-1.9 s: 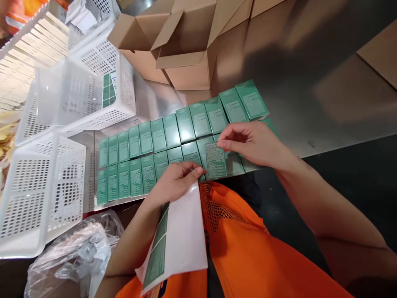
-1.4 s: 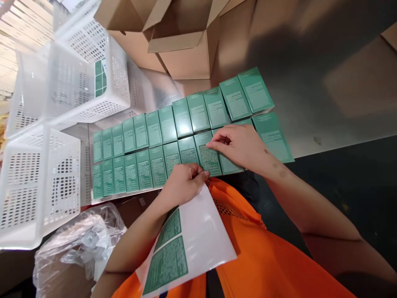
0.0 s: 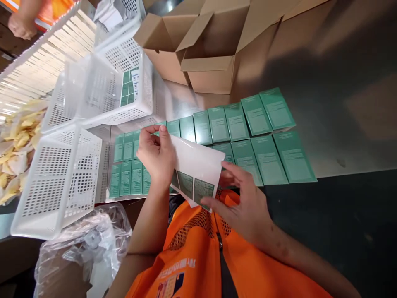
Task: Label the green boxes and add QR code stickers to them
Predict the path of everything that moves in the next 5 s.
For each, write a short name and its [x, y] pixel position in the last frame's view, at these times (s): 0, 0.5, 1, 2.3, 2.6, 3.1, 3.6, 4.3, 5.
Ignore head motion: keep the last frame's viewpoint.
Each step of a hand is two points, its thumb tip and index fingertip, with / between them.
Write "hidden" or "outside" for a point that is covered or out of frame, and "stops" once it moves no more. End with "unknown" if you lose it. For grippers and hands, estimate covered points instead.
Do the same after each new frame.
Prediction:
white backing sheet with a few green labels: [194, 172] [191, 172] [202, 179] [213, 239] [228, 243] [232, 244] [223, 243] [231, 187] [251, 247]
green label sticker: [203, 191] [213, 178] [224, 176] [271, 170] [255, 168] [250, 169] [250, 162] stops
green label sticker: [185, 185] [191, 176] [200, 172] [216, 218] [226, 221] [231, 219] [224, 220] [230, 179] [284, 168]
green label sticker: hidden [168, 173] [179, 170] [229, 195] [238, 200] [241, 201] [237, 203] [219, 167] [261, 200]
left hand: [163, 127]/[161, 131] [175, 170]/[174, 146] [184, 161]/[179, 160] [244, 172]/[241, 179] [247, 179]/[238, 188] [244, 180]/[239, 191] [240, 182]/[236, 192] [208, 143]/[204, 162] [274, 176]/[261, 185]
right hand: [207, 196]/[222, 163] [225, 170]/[235, 138] [232, 167]/[231, 154] [270, 151]/[266, 150] [254, 152]/[252, 154] [250, 152]/[250, 154] [250, 155]/[255, 127] [246, 183]/[241, 181] [289, 150]/[285, 148]

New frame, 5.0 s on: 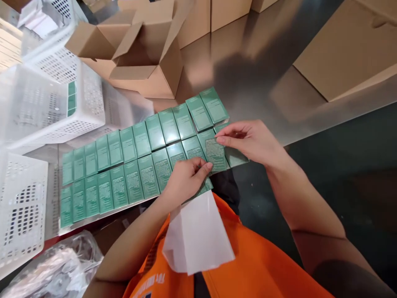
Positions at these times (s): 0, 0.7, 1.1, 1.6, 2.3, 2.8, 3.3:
white backing sheet with a few green labels: [197, 232] [213, 229] [209, 231] [196, 194] [195, 170] [206, 221] [225, 218]
green label sticker: [216, 154] [213, 153] [212, 147] stops
green label sticker: [205, 186] [216, 184] [203, 175] [183, 162] [216, 153] [242, 146] [234, 147]
left hand: [212, 163]/[206, 173] [212, 164]/[210, 175] [215, 166]/[210, 179] [173, 138]/[177, 147] [181, 145]/[179, 143] [229, 159]/[224, 164] [233, 160]/[228, 172]
right hand: [214, 138]/[215, 137] [211, 139]/[213, 141] [210, 141]/[212, 131] [210, 166]/[208, 146] [200, 196]/[197, 208] [244, 133]/[246, 128] [233, 134]/[236, 134]

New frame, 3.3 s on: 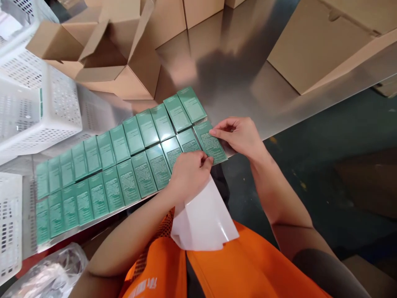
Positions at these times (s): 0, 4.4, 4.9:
left hand: [211, 158]/[207, 170] outside unknown
right hand: [209, 132]/[213, 132] [60, 170]/outside outside

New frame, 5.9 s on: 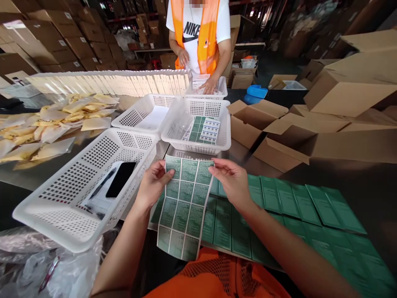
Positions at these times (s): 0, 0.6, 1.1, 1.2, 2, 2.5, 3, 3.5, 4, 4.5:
full sheet of green labels: [184, 204] [175, 199] [168, 201] [167, 201] [166, 209] [157, 207] [162, 210] [165, 207] stops
green label sticker: [204, 172] [195, 179] [183, 186] [181, 186] [170, 177] [171, 161] [174, 168] [175, 170] stops
green label sticker: [189, 170] [183, 174] [172, 184] [171, 183] [161, 193] [155, 200] [162, 202] [165, 201] [164, 202] [161, 199]
green label sticker: [173, 167] [169, 169] [160, 180] [158, 181] hidden hidden hidden hidden hidden hidden
left hand: [175, 171]/[171, 169] [170, 167]/[164, 161] [161, 174]/[159, 171] [160, 175]/[158, 173] [151, 179]/[151, 183] [156, 179]/[158, 183] [170, 175]/[168, 184] [170, 177]/[168, 184] [170, 178]/[167, 184] [161, 170]/[157, 178]
right hand: [208, 168]/[212, 161] [200, 172]/[211, 185] [189, 182]/[193, 181] [188, 183]/[192, 182] [181, 176]/[181, 176] [179, 156]/[183, 157] [177, 161]/[180, 163] [180, 164]/[182, 166] [181, 165]/[184, 159] [173, 181]/[178, 164]

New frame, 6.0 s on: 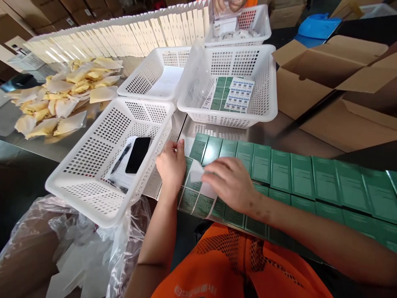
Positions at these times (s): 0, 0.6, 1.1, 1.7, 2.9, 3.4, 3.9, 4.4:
full sheet of green labels: [197, 192] [194, 200] [200, 201] [201, 200] [212, 201] [207, 200] [200, 197] [206, 210]
green label sticker: [196, 171] [212, 154] [211, 155] [212, 156] [215, 153] stops
green label sticker: hidden hidden hidden hidden [205, 177] [206, 163] [222, 161] [236, 158]
left hand: [180, 141]/[179, 150] [204, 157]/[201, 163] [204, 159]/[202, 166] [205, 159]/[203, 166] [200, 148]/[195, 150] [208, 170]/[202, 162] [196, 164]/[191, 165] [217, 162]/[216, 167]
right hand: [206, 179]/[204, 186] [214, 145]/[218, 146] [213, 145]/[217, 147] [214, 147]/[219, 143] [214, 177]/[214, 166] [212, 167]/[212, 163] [210, 199]/[208, 205] [244, 146]/[246, 148]

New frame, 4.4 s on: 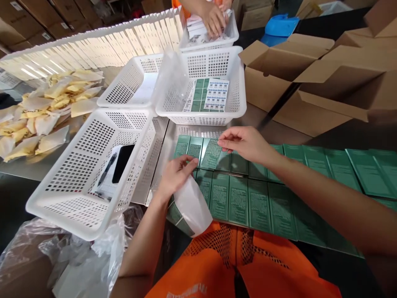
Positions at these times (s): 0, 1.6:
full sheet of green labels: [189, 207] [194, 199]
left hand: [196, 160]/[197, 165] [186, 163]/[182, 175]
right hand: [216, 142]/[219, 144] [199, 161]/[206, 143]

